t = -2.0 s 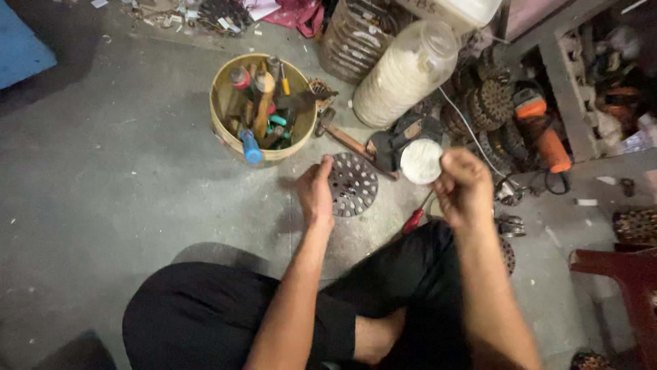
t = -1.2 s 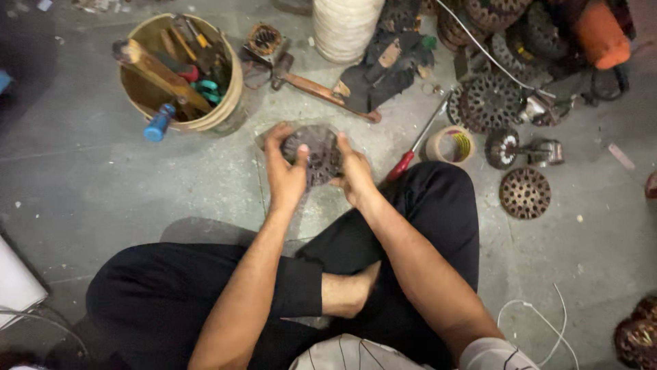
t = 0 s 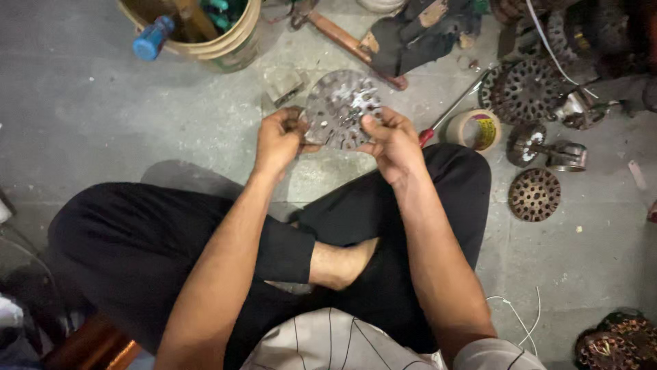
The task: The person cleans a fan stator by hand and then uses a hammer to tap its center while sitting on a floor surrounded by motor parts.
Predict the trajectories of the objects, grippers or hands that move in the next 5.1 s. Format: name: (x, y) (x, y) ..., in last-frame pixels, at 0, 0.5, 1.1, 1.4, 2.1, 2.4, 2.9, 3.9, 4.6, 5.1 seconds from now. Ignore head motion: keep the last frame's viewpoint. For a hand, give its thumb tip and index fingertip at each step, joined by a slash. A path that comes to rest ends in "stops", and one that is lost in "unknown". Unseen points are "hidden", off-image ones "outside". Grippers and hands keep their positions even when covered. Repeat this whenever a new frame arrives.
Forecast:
round slotted fan stator: (343, 109) (321, 115) (325, 110) (325, 110) (334, 99) (326, 77) (329, 70) (328, 79) stops
wooden-handled ball-peen hammer: (346, 42) (346, 42) (346, 42) (346, 42) (346, 42) (346, 42) (347, 22) (331, 84) (319, 87) (327, 87)
square metal stator core: (284, 85) (284, 85) (284, 85) (284, 85) (266, 61) (259, 59) (272, 58) stops
left hand: (305, 121)/(306, 112) (314, 112)/(314, 111) (308, 101)/(315, 104) (314, 99)/(317, 100) (309, 90)/(281, 60) (307, 73)/(281, 42) (344, 108)/(305, 39) (333, 101)/(315, 45) (345, 106)/(301, 44) (346, 111)/(304, 39)
right hand: (366, 117)/(358, 109) (339, 118)/(341, 114) (339, 115)/(344, 102) (340, 112)/(345, 99) (348, 102)/(352, 93) (344, 78)/(354, 71) (356, 34)/(362, 27) (359, 120)/(371, 121) (343, 122)/(356, 117) (355, 125)/(364, 120)

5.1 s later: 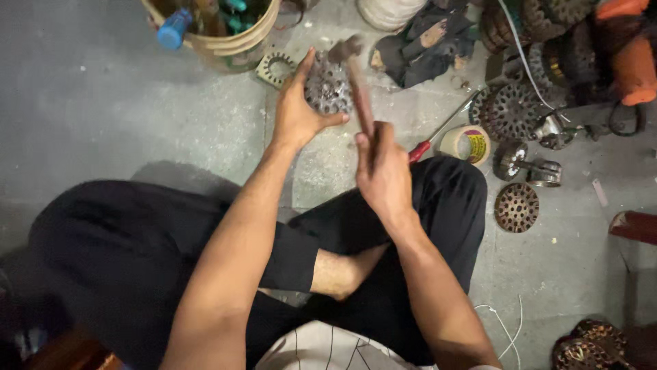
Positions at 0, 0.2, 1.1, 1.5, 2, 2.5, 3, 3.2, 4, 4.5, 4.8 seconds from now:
round slotted fan stator: (330, 84) (328, 80) (333, 78) (328, 73) (330, 68) (333, 77) (337, 74) (337, 67) (332, 68) (337, 72) (331, 70)
wooden-handled ball-peen hammer: (362, 103) (352, 109) (362, 118) (353, 111) (354, 108) (358, 123) (378, 112) (374, 107) (357, 98) (371, 106) (360, 99)
left hand: (347, 121)/(310, 46) (348, 118)/(310, 44) (353, 112)/(309, 40) (351, 111)/(306, 35) (354, 107)/(310, 30) (351, 113)/(309, 39) (353, 112)/(311, 42) (354, 106)/(309, 30) (355, 106)/(314, 29) (358, 109)/(315, 31) (352, 108)/(309, 34)
right hand: (362, 137)/(371, 133) (356, 135)/(368, 133) (361, 147)/(373, 141) (361, 141)/(369, 134) (358, 133)/(369, 125) (359, 146)/(370, 144) (357, 154)/(365, 146) (368, 144)/(379, 134) (356, 133)/(367, 130) (367, 130)/(377, 132) (358, 129)/(369, 130)

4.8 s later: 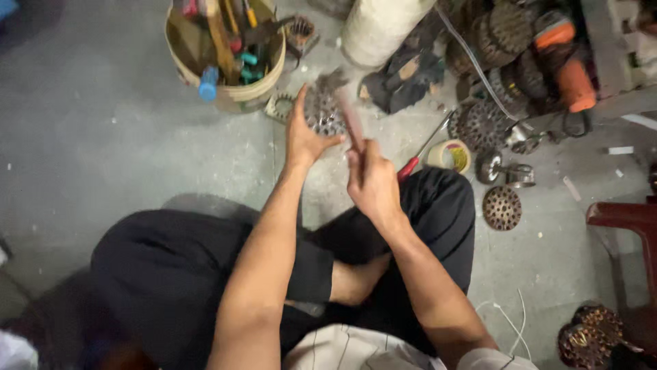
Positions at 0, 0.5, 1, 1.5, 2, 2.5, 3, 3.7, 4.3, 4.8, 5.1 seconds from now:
round slotted fan stator: (324, 109) (322, 108) (326, 115) (339, 110) (367, 103) (361, 138) (361, 151) (304, 137) (265, 143) (291, 127) (310, 141)
wooden-handled ball-peen hammer: (352, 125) (351, 135) (388, 110) (369, 116) (374, 126) stops
steel mandrel with round flat head: hidden hidden hidden hidden hidden hidden hidden (330, 123) (323, 80) stops
square metal stator core: (280, 107) (280, 107) (280, 107) (280, 107) (280, 107) (280, 107) (280, 107) (280, 107) (280, 107) (316, 148) hidden
left hand: (345, 139)/(304, 83) (342, 137)/(300, 82) (346, 145)/(306, 84) (361, 137)/(306, 73) (296, 93)/(368, 53) (296, 124)/(361, 79) (298, 138)/(360, 92) (326, 156)/(291, 100) (237, 117)/(260, 118) (315, 143)/(278, 105) (325, 162)/(308, 113)
right hand: (352, 153)/(362, 154) (353, 158)/(364, 158) (380, 132)/(390, 130) (368, 125)/(379, 111) (394, 113)/(395, 95) (377, 148)/(407, 109) (370, 149)/(394, 116) (317, 143)/(328, 102) (300, 126)/(307, 95) (316, 153)/(312, 143) (324, 157)/(311, 140)

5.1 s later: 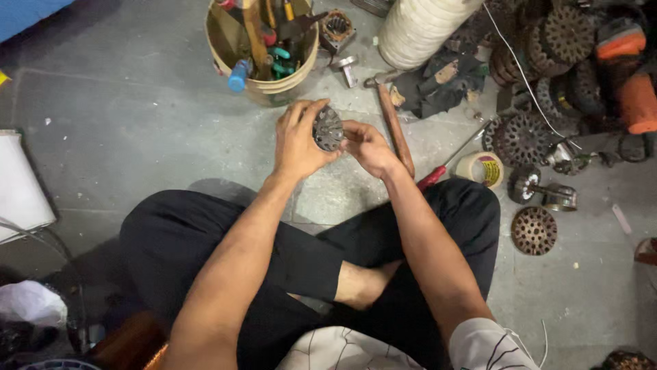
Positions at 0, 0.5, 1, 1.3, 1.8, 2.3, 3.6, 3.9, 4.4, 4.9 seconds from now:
round slotted fan stator: (326, 128) (320, 127) (319, 124) (317, 124) (319, 120) (335, 110) (322, 99) (321, 99) (310, 106) (327, 136)
left hand: (340, 151)/(326, 100) (329, 135)/(308, 93) (319, 130)/(295, 119) (316, 129)/(295, 115) (303, 120)/(304, 93) (305, 114)/(301, 93) (303, 96)/(296, 71) (303, 96)/(298, 75) (302, 100)/(292, 78) (316, 134)/(302, 119)
right hand: (343, 148)/(331, 130) (342, 130)/(343, 125) (339, 123)/(341, 111) (338, 119)/(340, 110) (339, 119)/(349, 123) (371, 128)/(383, 130) (339, 136)/(343, 102) (339, 137)/(343, 100) (321, 149)/(328, 121) (322, 181)/(335, 97)

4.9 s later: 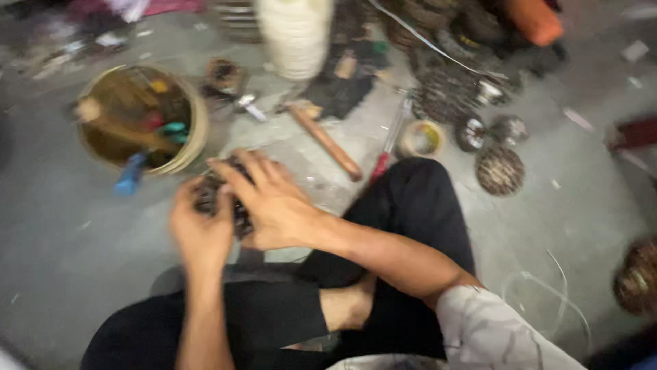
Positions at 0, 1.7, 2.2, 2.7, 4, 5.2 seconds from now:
round slotted fan stator: (226, 197) (529, 172) (504, 172) (508, 175) (497, 168) (497, 168)
round slotted fan stator: (449, 90) (449, 90) (449, 90) (449, 90) (256, 174) (243, 176)
dark cloth rag: (339, 80) (339, 80) (339, 80) (339, 80) (339, 80) (217, 163)
right hand: (246, 238)/(214, 158) (494, 185)/(542, 154) (482, 190)/(518, 157) (494, 169)/(518, 147) (281, 157)/(286, 115) (226, 176)/(234, 170)

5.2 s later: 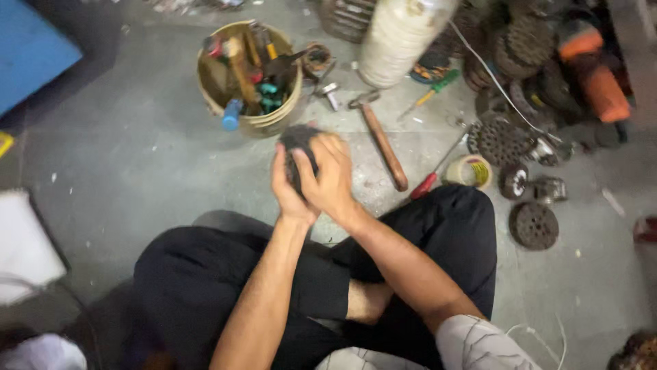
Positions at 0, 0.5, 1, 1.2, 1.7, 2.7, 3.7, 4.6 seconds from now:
round slotted fan stator: (295, 164) (301, 169) (305, 184) (329, 167) (330, 163) (322, 154) (319, 159) (316, 143)
dark cloth rag: (302, 142) (320, 144) (324, 154) (326, 158) (394, 145) hidden (441, 135) (441, 135)
left hand: (273, 152)/(303, 133) (300, 165)/(320, 154) (310, 169)/(345, 155) (300, 156)/(328, 139) (294, 159)/(315, 117) (316, 151)/(323, 133) (345, 179)/(314, 137) (311, 147)/(294, 147)
right hand: (308, 155)/(315, 152) (309, 181)/(313, 180) (318, 188)/(326, 178) (305, 167)/(316, 149) (413, 123)/(397, 127) (385, 106)/(400, 94) (324, 168)/(332, 142) (384, 157)/(391, 160)

